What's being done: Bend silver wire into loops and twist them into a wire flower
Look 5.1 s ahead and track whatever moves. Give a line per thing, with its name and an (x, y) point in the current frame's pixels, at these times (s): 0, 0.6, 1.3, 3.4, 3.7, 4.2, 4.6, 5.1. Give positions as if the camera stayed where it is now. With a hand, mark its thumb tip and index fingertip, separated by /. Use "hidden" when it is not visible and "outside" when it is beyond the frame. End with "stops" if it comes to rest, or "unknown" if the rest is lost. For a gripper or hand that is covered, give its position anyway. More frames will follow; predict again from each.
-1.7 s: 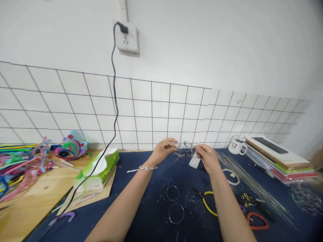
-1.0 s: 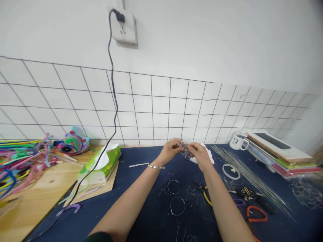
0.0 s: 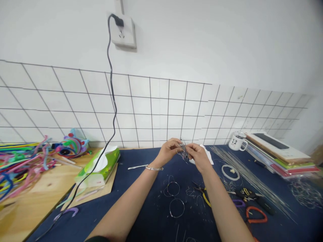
silver wire flower with red bead: (183, 150) (185, 145) (184, 145) (170, 154) (165, 153) stops
left hand: (182, 150)/(180, 150) (174, 143)/(173, 143) (173, 142)/(172, 142) (172, 153)/(172, 151) (175, 172)/(175, 173) (173, 180)/(170, 178) (173, 183)/(173, 180) (175, 180)/(176, 181)
right hand: (188, 147)/(186, 149) (199, 147)/(198, 142) (202, 144)/(201, 143) (207, 192)/(202, 187) stops

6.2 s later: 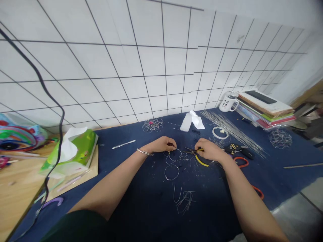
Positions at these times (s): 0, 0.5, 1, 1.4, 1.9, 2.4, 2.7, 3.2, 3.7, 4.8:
silver wire ring with attached loops: (175, 155) (179, 159) (181, 153) (178, 149) (176, 147) (173, 142) (173, 144) (174, 146) (178, 152) (182, 157)
left hand: (175, 149)/(177, 149) (178, 151)/(182, 152) (181, 146)/(183, 145) (178, 138)/(179, 140) (177, 137)/(177, 140) (171, 132)/(172, 134) (173, 134)/(174, 136) (175, 136)/(176, 138) (179, 140)/(180, 144) (183, 145)/(183, 149)
right hand: (201, 152)/(197, 151) (185, 154)/(183, 154) (187, 150)/(186, 152) (190, 148)/(189, 151) (186, 154)/(184, 155) (186, 154)/(186, 154) (190, 156)/(189, 157) (187, 155)/(185, 157) (189, 148)/(185, 147) (194, 148)/(192, 149)

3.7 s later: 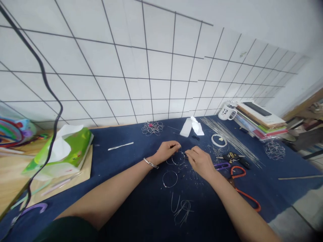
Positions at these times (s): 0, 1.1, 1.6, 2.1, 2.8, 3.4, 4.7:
silver wire ring with attached loops: (178, 158) (182, 164) (183, 164) (183, 167) (184, 167) (188, 165) (181, 152)
yellow-handled pliers: (201, 168) (201, 168) (201, 168) (201, 168) (201, 168) (201, 168) (200, 151)
left hand: (180, 146)/(181, 150) (184, 151)/(184, 156) (185, 151)/(183, 156) (186, 153)/(186, 157) (186, 153)/(187, 157) (187, 158)/(188, 159) (179, 146)/(180, 148)
right hand: (190, 155)/(186, 153) (195, 155)/(193, 156) (195, 155)/(192, 156) (191, 157)/(189, 158) (192, 156)/(190, 158) (194, 154)/(192, 156) (195, 151)/(197, 152)

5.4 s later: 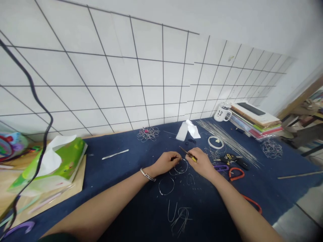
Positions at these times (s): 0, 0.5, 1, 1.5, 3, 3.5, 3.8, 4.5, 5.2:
silver wire ring with attached loops: (181, 166) (181, 166) (178, 159) stops
yellow-handled pliers: (193, 158) (195, 157) (197, 155) (194, 157) (188, 155) stops
left hand: (179, 159)/(181, 161) (180, 158)/(181, 160) (176, 152)/(178, 154) stops
right hand: (188, 157)/(188, 159) (189, 155)/(188, 155) (195, 155)/(196, 155) (192, 158)/(193, 157) (189, 159)/(192, 156) stops

